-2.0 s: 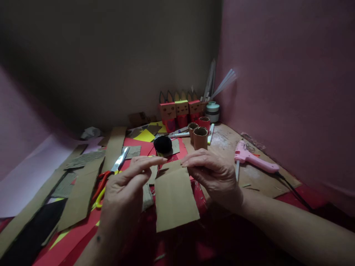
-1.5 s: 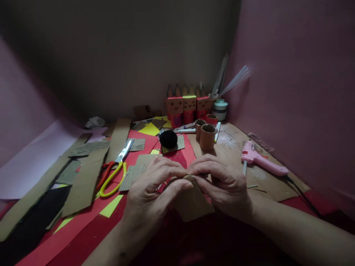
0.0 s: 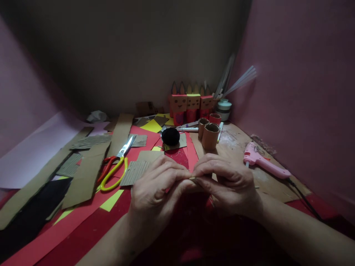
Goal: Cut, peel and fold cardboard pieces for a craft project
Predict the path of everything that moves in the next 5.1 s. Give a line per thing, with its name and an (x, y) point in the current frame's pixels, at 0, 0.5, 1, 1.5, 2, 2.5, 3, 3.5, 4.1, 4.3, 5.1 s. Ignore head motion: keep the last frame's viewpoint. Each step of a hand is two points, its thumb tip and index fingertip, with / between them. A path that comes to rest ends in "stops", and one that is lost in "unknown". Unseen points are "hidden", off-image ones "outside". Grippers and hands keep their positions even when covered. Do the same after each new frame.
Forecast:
small brown corrugated cardboard piece: (192, 184) (192, 184) (190, 184) (199, 175) (197, 179) (194, 182) (193, 182) (200, 189) (197, 192) stops
left hand: (191, 180)/(196, 183) (186, 173)/(191, 180) (186, 173)/(192, 183) (186, 168)/(189, 157) (185, 169)/(191, 166) (182, 158)/(185, 154) (184, 168)/(187, 172) (182, 164)/(185, 155) (182, 161)/(186, 155) (181, 162)/(186, 157) (182, 161)/(183, 159)
right hand: (197, 178)/(194, 183) (199, 173)/(196, 178) (193, 181)/(190, 179) (207, 156)/(208, 164) (203, 155)/(207, 165) (201, 152)/(204, 161) (199, 155)/(203, 165) (197, 150)/(204, 158) (197, 152)/(203, 161) stops

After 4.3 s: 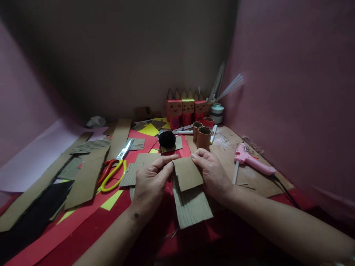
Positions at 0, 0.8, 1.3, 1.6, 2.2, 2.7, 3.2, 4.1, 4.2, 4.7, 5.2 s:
small brown corrugated cardboard piece: (190, 190) (188, 191) (189, 190) (189, 194) (186, 195) (186, 197) (185, 193) (194, 189) (194, 191) (185, 179) (181, 169)
left hand: (175, 162)/(180, 157) (176, 161)/(178, 160) (175, 164)/(176, 161) (184, 164)/(179, 165) (177, 164)/(177, 159) (180, 164)/(176, 173) (177, 161)/(173, 170) (182, 162)/(176, 175) (186, 168)/(176, 177) (186, 171)/(183, 169) (185, 169)/(182, 162)
right hand: (190, 154)/(196, 162) (188, 152)/(194, 161) (189, 154)/(195, 162) (189, 157)/(194, 165) (181, 163)/(183, 166) (180, 161)/(186, 170) (188, 148)/(189, 167) (182, 163)/(186, 166) (182, 163)/(185, 166) (181, 165)/(178, 166) (182, 171)/(179, 164)

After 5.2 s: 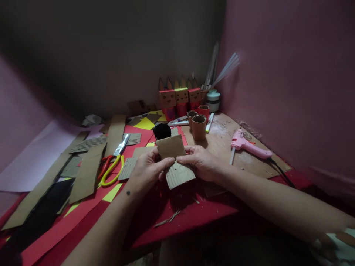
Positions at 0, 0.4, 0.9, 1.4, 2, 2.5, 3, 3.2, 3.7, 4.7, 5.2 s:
small brown corrugated cardboard piece: (175, 160) (176, 152) (174, 148) (175, 154) (176, 157) (172, 158) (175, 152) (175, 151) (174, 152) (181, 149) (176, 142)
left hand: (179, 159)/(176, 152) (175, 155)/(180, 149) (172, 152)/(173, 154) (171, 148)/(173, 151) (167, 146)/(171, 152) (164, 145)/(166, 150) (171, 139)/(172, 145) (172, 139)/(173, 145) (172, 140)/(176, 149) (171, 140)/(178, 149) (171, 141)/(170, 151)
right hand: (176, 161)/(173, 154) (182, 157)/(176, 151) (184, 146)/(175, 149) (174, 152)/(173, 153) (172, 161)/(173, 145) (167, 154)/(166, 147) (173, 141)/(173, 142) (170, 156)/(172, 141) (173, 152)/(172, 144) (182, 147)/(179, 148) (187, 137)/(173, 152)

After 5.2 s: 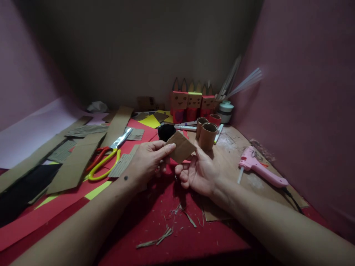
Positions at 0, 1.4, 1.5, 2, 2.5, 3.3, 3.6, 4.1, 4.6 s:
small brown corrugated cardboard piece: (181, 147) (177, 150) (177, 150) (177, 152) (176, 154) (179, 145) (181, 142) (180, 151) (166, 158)
left hand: (176, 145)/(173, 155) (170, 157)/(157, 166) (170, 157)/(158, 167) (168, 158)/(156, 167) (167, 158)/(156, 167) (171, 154)/(160, 165) (171, 155)/(160, 164) (169, 153)/(172, 149) (165, 140)/(171, 136)
right hand: (193, 144)/(176, 158) (190, 146)/(182, 145) (190, 145)/(182, 144) (191, 146)/(184, 146) (191, 147)/(183, 148) (181, 156)/(180, 141) (181, 156)/(182, 144) (180, 153)/(177, 147) (184, 160)/(174, 157)

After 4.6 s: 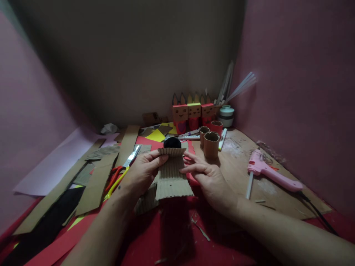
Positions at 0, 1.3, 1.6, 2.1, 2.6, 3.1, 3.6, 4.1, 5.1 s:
small brown corrugated cardboard piece: (173, 174) (183, 175) (186, 176) (187, 180) (187, 171) (189, 166) (188, 166) (189, 169) (183, 180)
left hand: (170, 156)/(176, 150) (181, 165)/(185, 161) (181, 183)/(189, 167) (182, 184)/(191, 172) (182, 179)/(186, 161) (184, 171)/(183, 165) (183, 173)/(184, 173) (178, 174)/(183, 172) unknown
right hand: (191, 173)/(180, 172) (184, 169)/(186, 162) (186, 172)/(184, 162) (190, 173)/(187, 165) (190, 174)/(191, 155) (189, 174)/(193, 161) (187, 170)/(191, 164) (192, 173)/(196, 168) (185, 179)/(184, 173)

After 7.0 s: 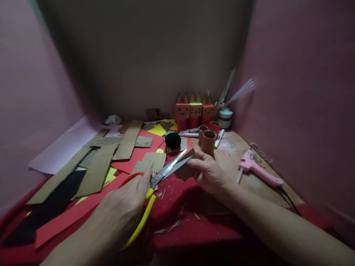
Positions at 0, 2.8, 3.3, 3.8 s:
small brown corrugated cardboard piece: (187, 165) (182, 175) stops
scissors with red and yellow handles: (151, 186) (141, 212) (138, 202) (135, 192)
left hand: (143, 194)/(156, 179) (134, 225)/(150, 211) unknown
right hand: (186, 161)/(185, 155) (184, 175)/(186, 169) (183, 177)/(186, 170) (181, 180)/(176, 176)

